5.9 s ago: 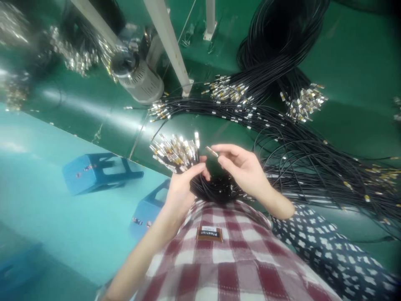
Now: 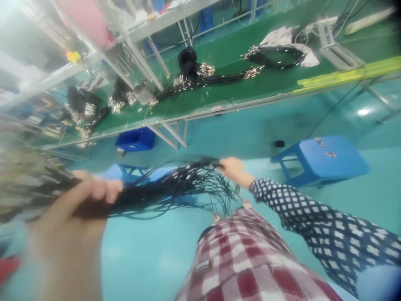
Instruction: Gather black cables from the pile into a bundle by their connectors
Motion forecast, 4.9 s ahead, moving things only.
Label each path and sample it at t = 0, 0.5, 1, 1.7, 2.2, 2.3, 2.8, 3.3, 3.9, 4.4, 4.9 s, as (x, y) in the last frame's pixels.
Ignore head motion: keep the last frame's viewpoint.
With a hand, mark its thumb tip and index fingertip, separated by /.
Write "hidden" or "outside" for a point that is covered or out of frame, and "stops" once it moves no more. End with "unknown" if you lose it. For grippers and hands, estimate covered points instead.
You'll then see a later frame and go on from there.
bundle of black cables with metal connectors: (141, 194) (149, 186) (149, 192) (155, 188) (149, 199) (147, 203) (136, 220) (149, 208) (151, 194) (163, 190) (173, 174)
left hand: (101, 182)/(87, 191) (131, 167)/(121, 171) (118, 180)/(109, 187) (142, 164)/(131, 173) (128, 181)/(118, 190) unknown
right hand: (218, 176)/(222, 178) (207, 191)/(202, 180) (214, 167)/(210, 164) (217, 209)/(218, 206) (219, 207)/(214, 205) (218, 204)/(213, 203) (204, 198)/(206, 196) (212, 208)/(209, 201) (200, 200)/(202, 199) (174, 214)/(159, 176) (167, 199)/(179, 199)

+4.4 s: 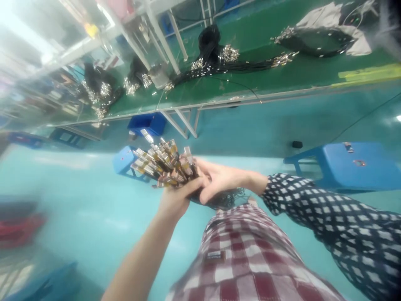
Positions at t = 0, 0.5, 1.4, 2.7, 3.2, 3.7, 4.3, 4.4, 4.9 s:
bundle of black cables with metal connectors: (185, 177) (197, 162) (221, 140) (227, 136) (248, 138) (231, 168) (225, 170) (226, 173) (229, 174)
left hand: (203, 179)/(198, 180) (205, 177)/(202, 153) unknown
right hand: (198, 204)/(179, 162) (189, 187)/(201, 188) (214, 112)/(223, 118) (220, 99)/(229, 114) (234, 127)/(240, 133) (224, 160)/(232, 164) (234, 150)/(233, 157) (237, 151)/(235, 159) (235, 154)/(234, 161)

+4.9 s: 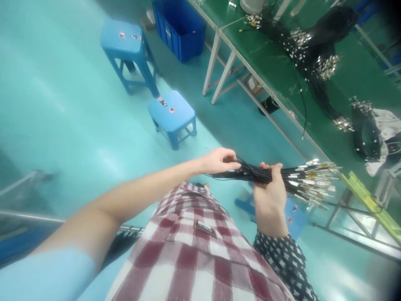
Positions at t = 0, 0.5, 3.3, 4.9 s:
bundle of black cables with metal connectors: (260, 174) (261, 176) (327, 173) (289, 176)
left hand: (239, 168)/(233, 170) (249, 176)/(244, 171) (242, 136)/(242, 127) (285, 169)/(278, 162)
right hand: (279, 164)/(274, 169) (284, 167)/(276, 170) outside (312, 156)/(322, 154)

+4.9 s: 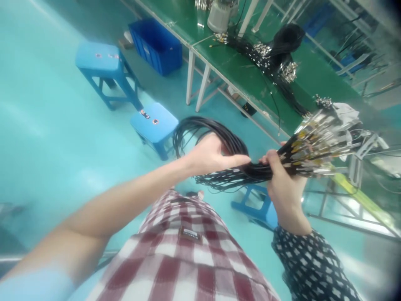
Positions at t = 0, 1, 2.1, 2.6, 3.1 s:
bundle of black cables with metal connectors: (257, 170) (274, 162) (274, 156) (275, 154) (280, 148)
left hand: (248, 164)/(244, 158) (253, 171)/(251, 163) (261, 173)/(255, 167) (246, 168)/(247, 164) (240, 164)/(241, 163)
right hand: (272, 149)/(283, 147) (289, 134)/(310, 128) (297, 124)/(318, 117) (308, 120)/(329, 114) (308, 116)/(334, 114)

